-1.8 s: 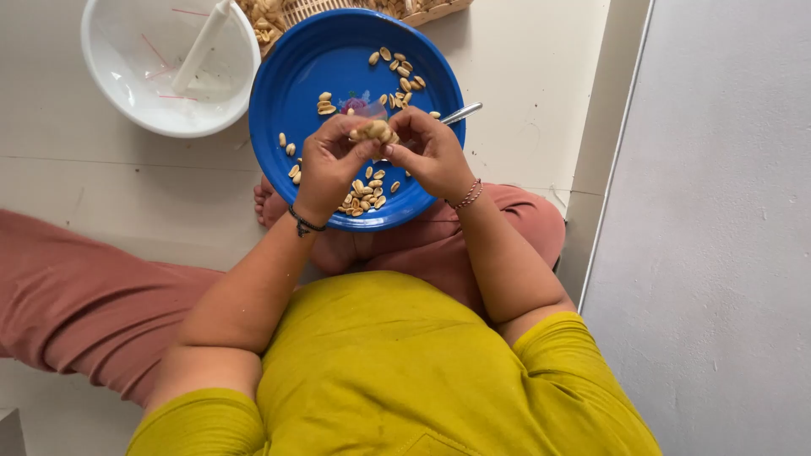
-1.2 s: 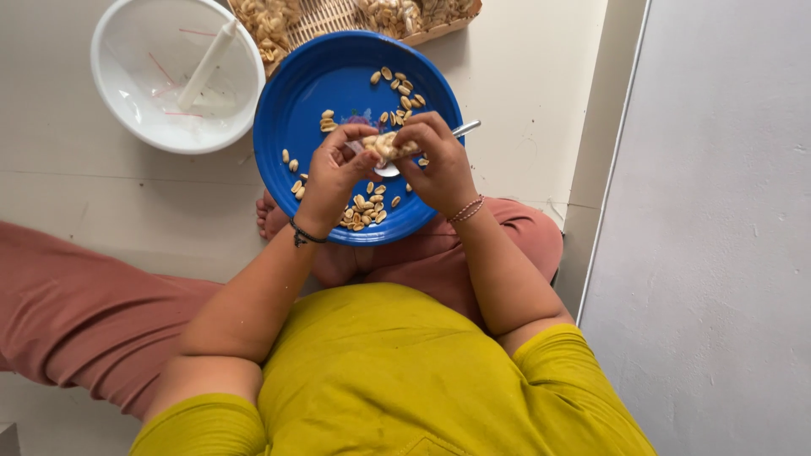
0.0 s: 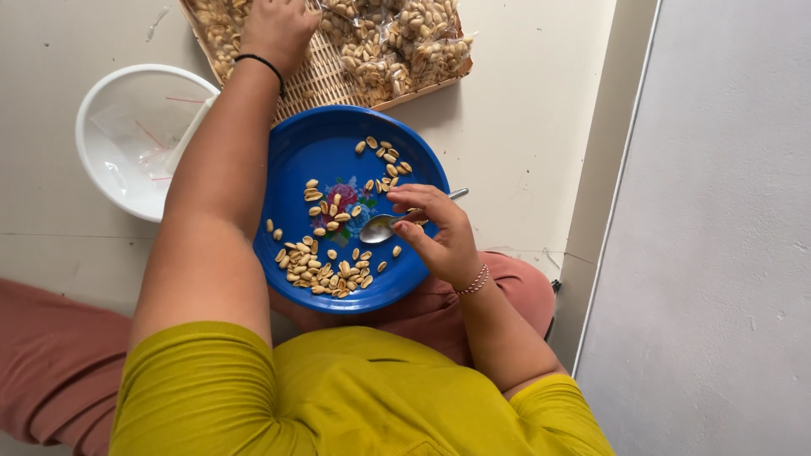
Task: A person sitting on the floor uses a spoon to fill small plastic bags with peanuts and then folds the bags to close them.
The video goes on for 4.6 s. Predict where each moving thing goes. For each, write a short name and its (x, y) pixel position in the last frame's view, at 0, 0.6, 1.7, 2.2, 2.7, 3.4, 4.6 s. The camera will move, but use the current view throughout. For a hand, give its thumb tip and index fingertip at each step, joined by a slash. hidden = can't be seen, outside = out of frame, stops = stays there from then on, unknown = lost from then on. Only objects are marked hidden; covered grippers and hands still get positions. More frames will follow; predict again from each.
small clear plastic bag: hidden hidden hidden (264, 173) (329, 215) (330, 225) (330, 237)
right hand: (394, 226)/(394, 196) (398, 226)/(396, 202) (395, 234)/(387, 217) (377, 227)/(375, 223) (339, 240)/(351, 234) (347, 240)/(327, 234) (336, 253)/(331, 256)

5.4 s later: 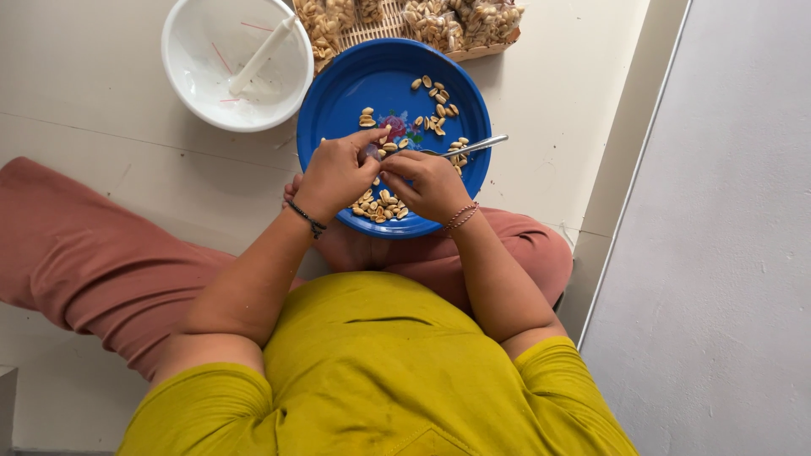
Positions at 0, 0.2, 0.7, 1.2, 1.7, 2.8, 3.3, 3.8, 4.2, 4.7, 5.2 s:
small clear plastic bag: (375, 155) (376, 159) (389, 155) (359, 149) (393, 149) (345, 148) (302, 132) (307, 136) (308, 139) stops
metal spoon: (464, 149) (464, 149) (464, 149) (464, 149) (464, 149) (458, 152) (443, 154) (439, 102) (425, 99) (383, 147) (370, 160)
left hand: (364, 161)/(384, 137) (364, 163)/(380, 152) (383, 165)/(402, 139) (390, 170)/(410, 133) (390, 163)/(395, 135) (375, 141)/(354, 144) (338, 117)/(312, 123) (338, 122)/(316, 127) (338, 125)/(316, 130) stops
right hand: (385, 173)/(378, 173) (385, 174)/(380, 173) (393, 167)/(384, 162) (393, 166)/(391, 165) (391, 165)/(389, 159) (485, 138)/(506, 120) (461, 134)/(459, 125) (478, 108)/(475, 97) (467, 100)/(462, 92) (416, 131)/(410, 129) (400, 159)/(390, 153)

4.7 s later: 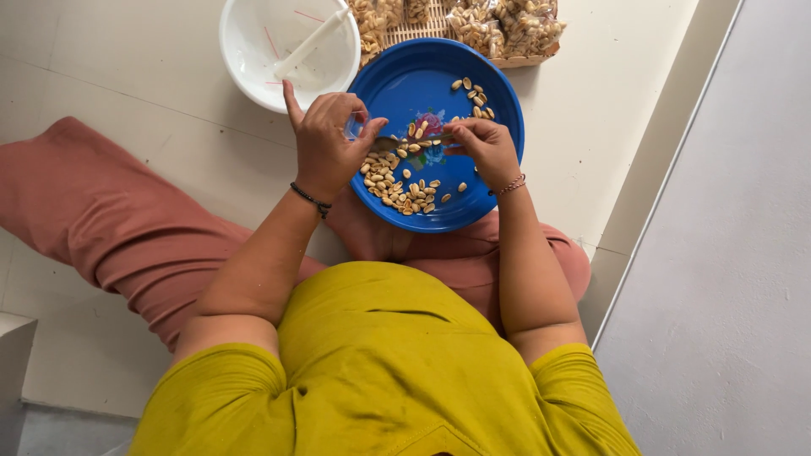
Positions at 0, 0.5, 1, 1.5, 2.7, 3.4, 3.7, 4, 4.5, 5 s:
small clear plastic bag: (355, 128) (354, 128) (354, 130) (357, 130) (354, 128) (357, 130) (373, 134) (400, 137) (425, 148) (432, 149)
metal spoon: (423, 141) (412, 151) (441, 159) (463, 145) (491, 111) (436, 151) (476, 131) (490, 125) (472, 142) (474, 153)
left hand: (382, 116)/(364, 120) (382, 116)/(365, 120) (383, 118)/(367, 122) (383, 119)/(368, 123) (384, 116)/(364, 121) (386, 119)/(368, 122) (395, 130)/(379, 129) (412, 137)/(400, 130) (442, 144)/(428, 132) (450, 149)/(440, 134)
right hand: (453, 129)/(447, 127) (437, 154)/(426, 148) (466, 145)/(457, 150) (501, 119)/(486, 128) (525, 107)/(516, 102) (461, 124)/(454, 131) (518, 108)/(505, 113) (539, 105)/(524, 108) (488, 129)/(485, 132) (459, 148)/(465, 151)

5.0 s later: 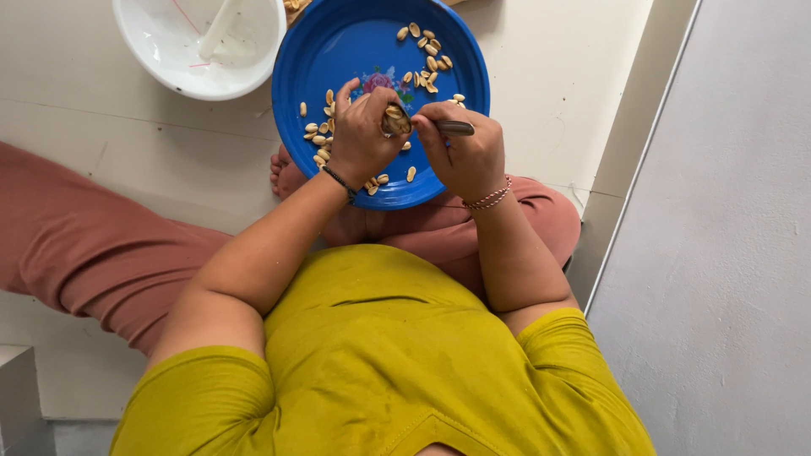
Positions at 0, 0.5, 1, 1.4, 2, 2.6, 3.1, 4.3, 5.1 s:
small clear plastic bag: (393, 123) (388, 123) (381, 125) (385, 130) (359, 120) (332, 108) (331, 106) (385, 129) (354, 115)
metal spoon: (428, 123) (449, 135) (445, 140) (415, 144) (503, 82) (480, 71) (400, 129) (425, 136) (496, 87)
left hand: (412, 121)/(398, 106) (399, 122)/(391, 106) (395, 120)/(389, 106) (404, 118)/(391, 113) (379, 108)/(369, 111) (354, 92)/(341, 96) (353, 89)/(338, 93) (398, 129)/(391, 118) (379, 129)/(370, 108)
right hand: (412, 119)/(419, 121) (441, 130)/(448, 128) (431, 141)/(437, 142) (402, 144)/(408, 144) (501, 85)/(495, 82) (491, 62)/(476, 67) (400, 115)/(394, 128) (421, 135)/(418, 132) (506, 73)/(491, 80)

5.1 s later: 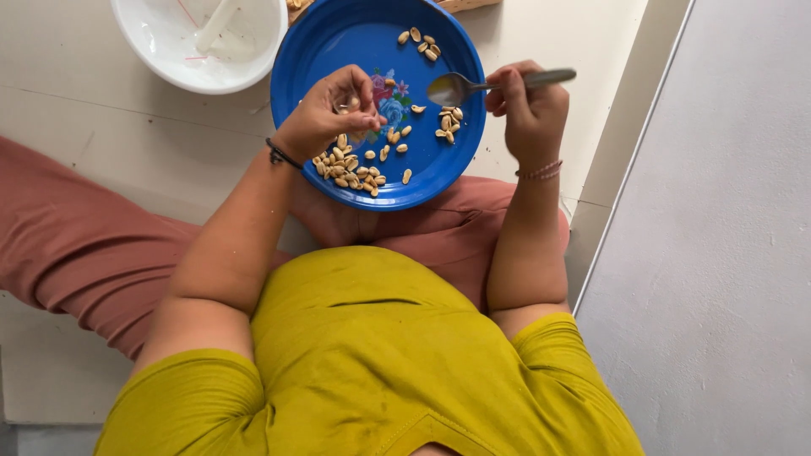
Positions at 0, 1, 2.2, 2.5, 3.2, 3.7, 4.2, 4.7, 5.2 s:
small clear plastic bag: (351, 108) (367, 106) (386, 114) (398, 119) (398, 129) (397, 111) (393, 110) (391, 93) (392, 103)
metal spoon: (495, 84) (470, 76) (474, 69) stops
left hand: (376, 122)/(368, 101) (368, 92)/(368, 93) (386, 97)/(387, 96) (393, 109)/(391, 101) (398, 112)/(399, 111) (399, 124)/(397, 100) (395, 120)/(397, 106) (407, 121)/(401, 89) (403, 120)/(400, 84)
right hand: (504, 71)/(490, 78) (492, 55)/(477, 69) (408, 106)/(411, 86) (414, 102)/(413, 107) (408, 107)/(406, 110) (393, 131)/(399, 109) (394, 140)/(397, 108) (398, 114)/(408, 105) (408, 123)/(409, 99)

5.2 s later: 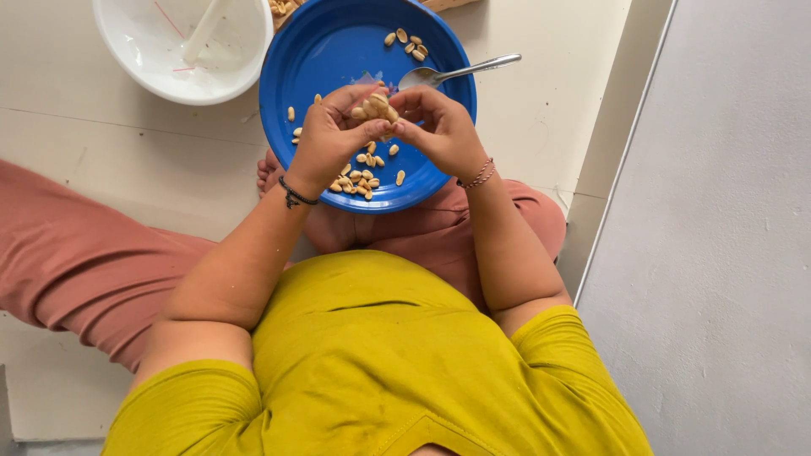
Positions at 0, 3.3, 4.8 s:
left hand: (388, 126)/(384, 91) outside (181, 54)/(188, 57)
right hand: (393, 128)/(393, 104) (437, 99)/(437, 74) (421, 115)/(420, 96)

